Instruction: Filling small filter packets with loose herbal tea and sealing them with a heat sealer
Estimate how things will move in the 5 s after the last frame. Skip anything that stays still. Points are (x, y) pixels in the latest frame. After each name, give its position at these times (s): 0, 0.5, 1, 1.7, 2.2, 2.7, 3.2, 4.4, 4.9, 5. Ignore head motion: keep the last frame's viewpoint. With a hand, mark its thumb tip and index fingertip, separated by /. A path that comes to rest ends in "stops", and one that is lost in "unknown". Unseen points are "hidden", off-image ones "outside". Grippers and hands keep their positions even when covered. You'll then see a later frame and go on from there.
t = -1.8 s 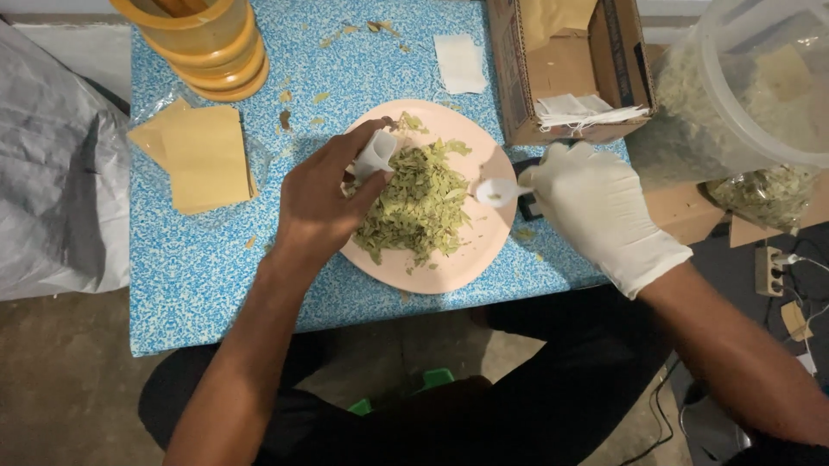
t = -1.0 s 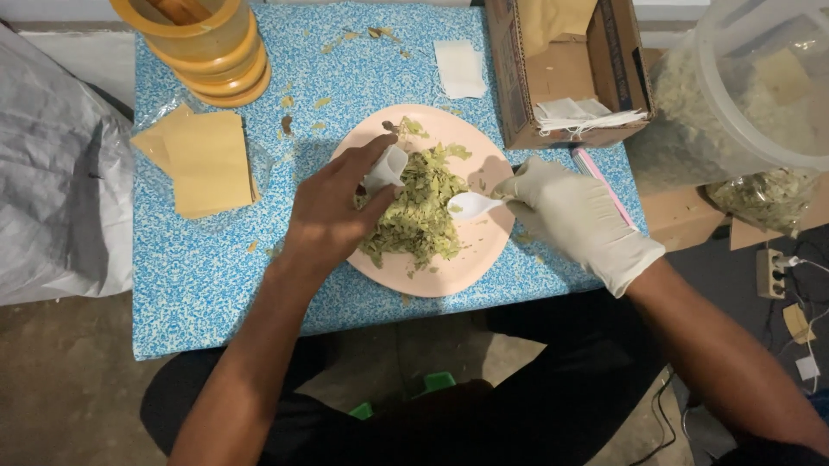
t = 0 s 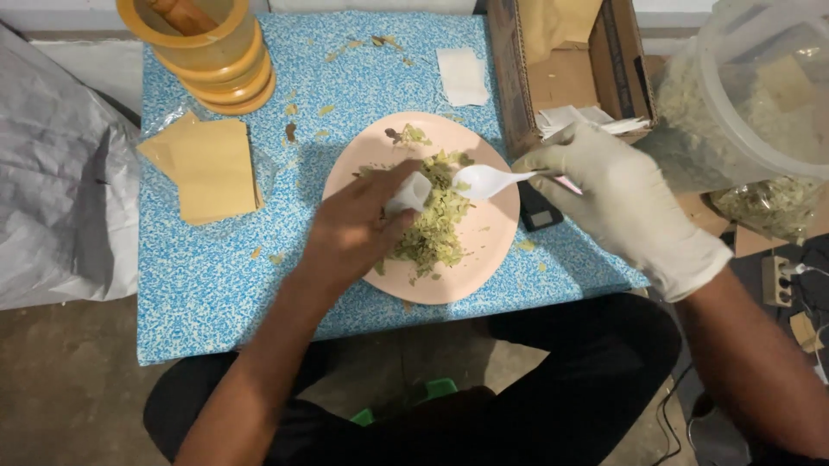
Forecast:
white filter packet: (409, 194) (412, 203) (398, 186) (396, 180) (398, 186) (421, 205) (418, 204) (396, 181) stops
white plastic spoon: (500, 180) (464, 175) (485, 197) (473, 248) (491, 231) (500, 178) (469, 184) (470, 187) (470, 198) (470, 198)
left hand: (411, 213)/(412, 162) (421, 221)/(416, 174) (406, 208)/(399, 152) (407, 203)/(396, 149) (404, 205)/(404, 151) (429, 226)/(424, 175) (426, 221)/(421, 177) (410, 199)/(398, 144) (401, 202)/(397, 144) (404, 204)/(400, 147)
right hand: (537, 181)/(525, 162) (546, 138)/(525, 175) (516, 188)/(502, 181) (496, 251)/(490, 239) (517, 231)/(512, 223) (545, 181)/(530, 157) (560, 157)/(512, 170) (486, 206)/(486, 196) (589, 216)/(560, 201) (594, 229)/(567, 216)

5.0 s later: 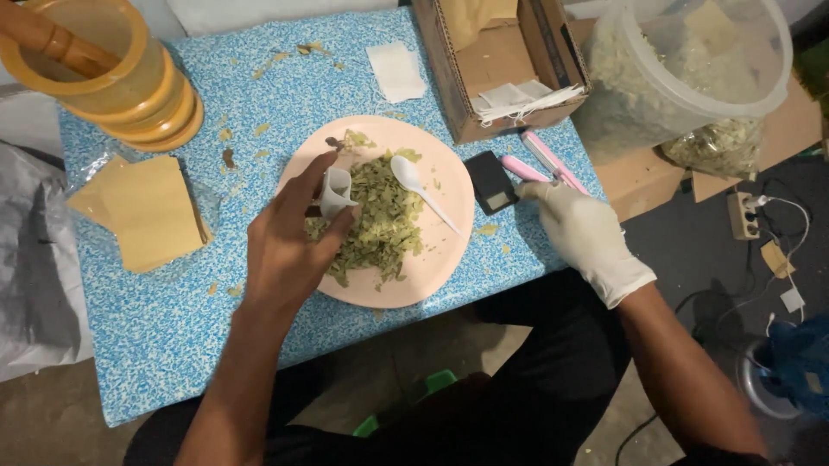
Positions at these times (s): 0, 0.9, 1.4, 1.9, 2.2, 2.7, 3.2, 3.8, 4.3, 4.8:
white filter packet: (335, 192) (334, 192) (338, 193) (331, 188) (321, 187) (267, 182) (262, 183) (268, 183) (339, 199) (362, 208)
pink plate of tea leaves: (376, 212) (376, 212) (376, 212) (376, 212) (376, 212) (374, 212) (362, 213) (347, 210) (336, 212) (336, 212)
left hand: (347, 214)/(331, 158) (348, 214)/(328, 157) (357, 218)/(333, 157) (349, 209)/(322, 151) (338, 209)/(312, 149) (298, 198)/(256, 141) (293, 199)/(249, 141) (296, 200)/(256, 140) (354, 214)/(334, 158) (380, 220)/(357, 168)
right hand: (549, 203)/(522, 194) (526, 195)/(500, 183) (550, 115)/(548, 106) (548, 187)/(563, 154) (521, 182)/(505, 154) (473, 151)/(450, 143) (453, 165)/(447, 162) (432, 208)/(433, 154) (440, 174)/(432, 168) (365, 234)/(391, 203)

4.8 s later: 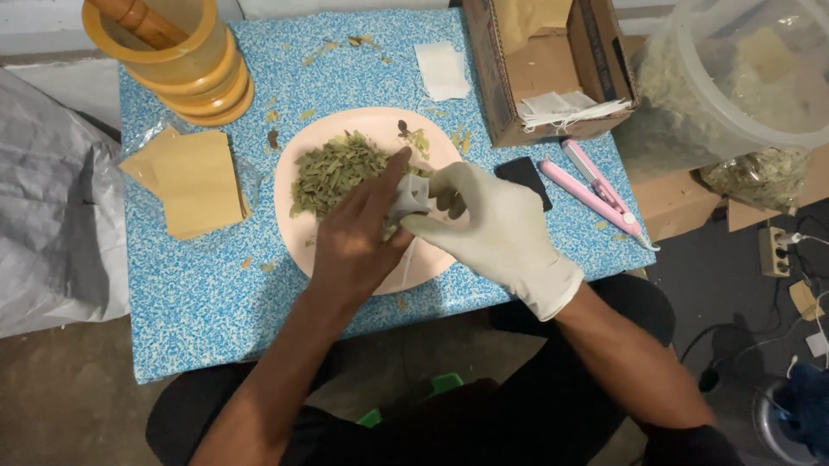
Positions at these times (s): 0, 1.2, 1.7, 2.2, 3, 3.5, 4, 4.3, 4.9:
white filter packet: (411, 197) (537, 172) (520, 178) (519, 172) (514, 180) stops
small black digital scale: (523, 179) (527, 192) (510, 192) stops
left hand: (421, 212)/(408, 158) (376, 185)/(356, 120) (370, 183)/(349, 120) (368, 186)/(351, 122) (366, 186)/(351, 125) (373, 183)/(366, 149) (359, 175)/(364, 151) stops
right hand: (408, 223)/(433, 196) (556, 163)/(556, 174) (541, 175)/(545, 182) (542, 171)/(539, 179) (557, 160)/(566, 166) (601, 113)/(585, 110) (583, 110)/(564, 115) (586, 119)/(571, 117) (567, 178)/(564, 194)

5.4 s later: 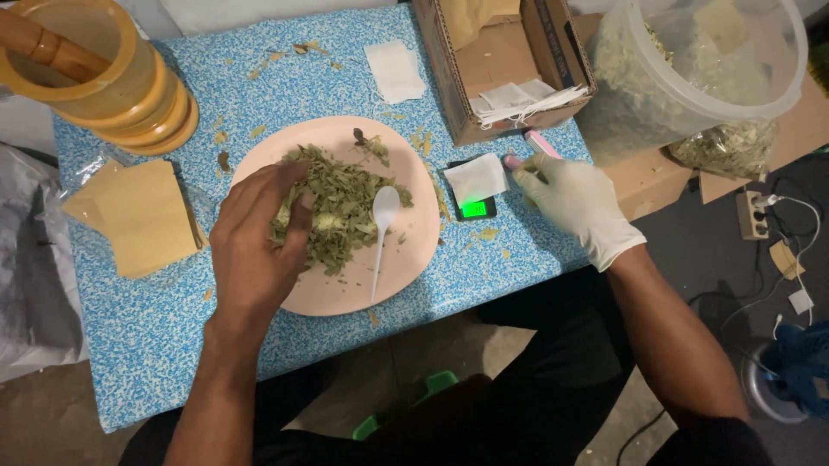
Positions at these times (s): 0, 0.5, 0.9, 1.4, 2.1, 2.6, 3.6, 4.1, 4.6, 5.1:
white filter packet: (475, 180) (474, 179) (477, 167) (364, 215) (353, 202) (352, 200) (348, 199) (327, 190) (321, 188) (338, 193)
pink heat sealer: (536, 154) (536, 154) (536, 154) (536, 154) (536, 154) (536, 154) (536, 154) (536, 154) (539, 180) (509, 196)
left hand: (300, 199)/(305, 167) (305, 198)/(308, 168) (341, 210)/(338, 183) (370, 229)/(359, 183) (342, 207)/(342, 199) (342, 209)/(343, 196) (346, 207)/(339, 194) (317, 198)/(311, 191) (310, 197)/(304, 185) (325, 201)/(321, 195)
right hand: (517, 175)/(516, 178) (497, 177)/(504, 182) (492, 171)/(492, 168) (407, 205)/(409, 198) (380, 186)/(387, 177) (377, 185)/(372, 165) (359, 190)/(363, 169) (533, 144)/(549, 135) (545, 197)/(567, 168) (545, 207)/(536, 167)

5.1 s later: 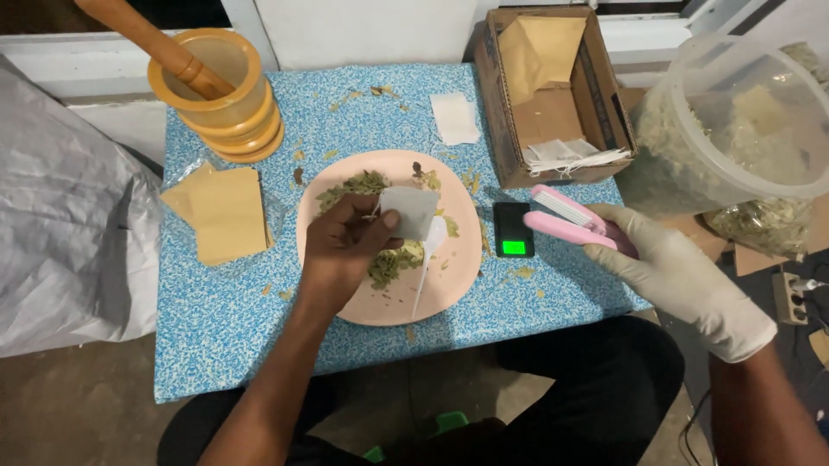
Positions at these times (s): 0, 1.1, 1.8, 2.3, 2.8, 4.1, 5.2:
pink heat sealer: (580, 223) (445, 194) (443, 192) (442, 192) (441, 200) (436, 181) (427, 183)
left hand: (392, 219)/(387, 214) (399, 217)/(405, 200) (390, 211)/(405, 204) (391, 210)/(407, 205) (376, 200)/(386, 194) (401, 212)/(398, 193) (396, 199)/(390, 193)
right hand: (587, 250)/(579, 214) (459, 215)/(439, 176) (460, 212)/(440, 177) (459, 213)/(440, 182) (449, 214)/(439, 188) (445, 203)/(439, 177) (434, 206)/(430, 177)

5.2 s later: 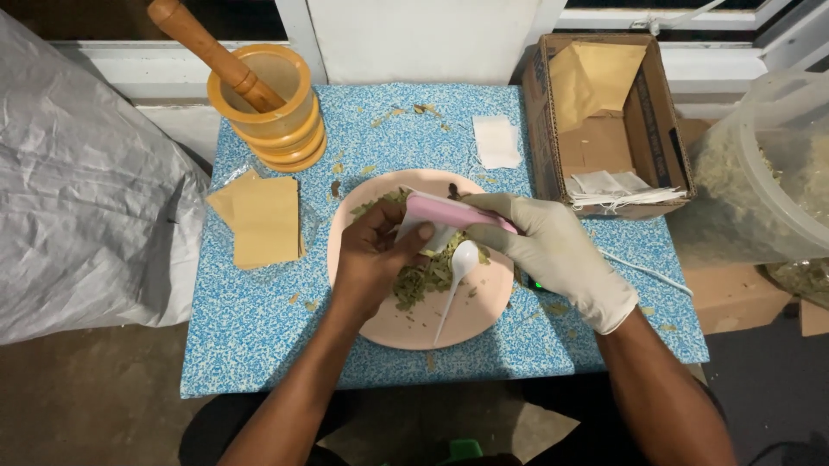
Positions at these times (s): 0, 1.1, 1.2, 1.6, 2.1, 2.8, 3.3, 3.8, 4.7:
white filter packet: (430, 232) (421, 226) (415, 226) (416, 225) (433, 223) (437, 219) stops
left hand: (429, 224)/(423, 216) (437, 223)/(432, 213) (444, 225)/(435, 212) (436, 220)/(436, 213) (426, 213)/(429, 207) (413, 216)/(418, 203) stops
right hand: (467, 235)/(465, 204) (465, 231)/(467, 200) (463, 231)/(465, 200) (463, 230)/(466, 202) (475, 225)/(472, 196) (479, 219)/(475, 194) stops

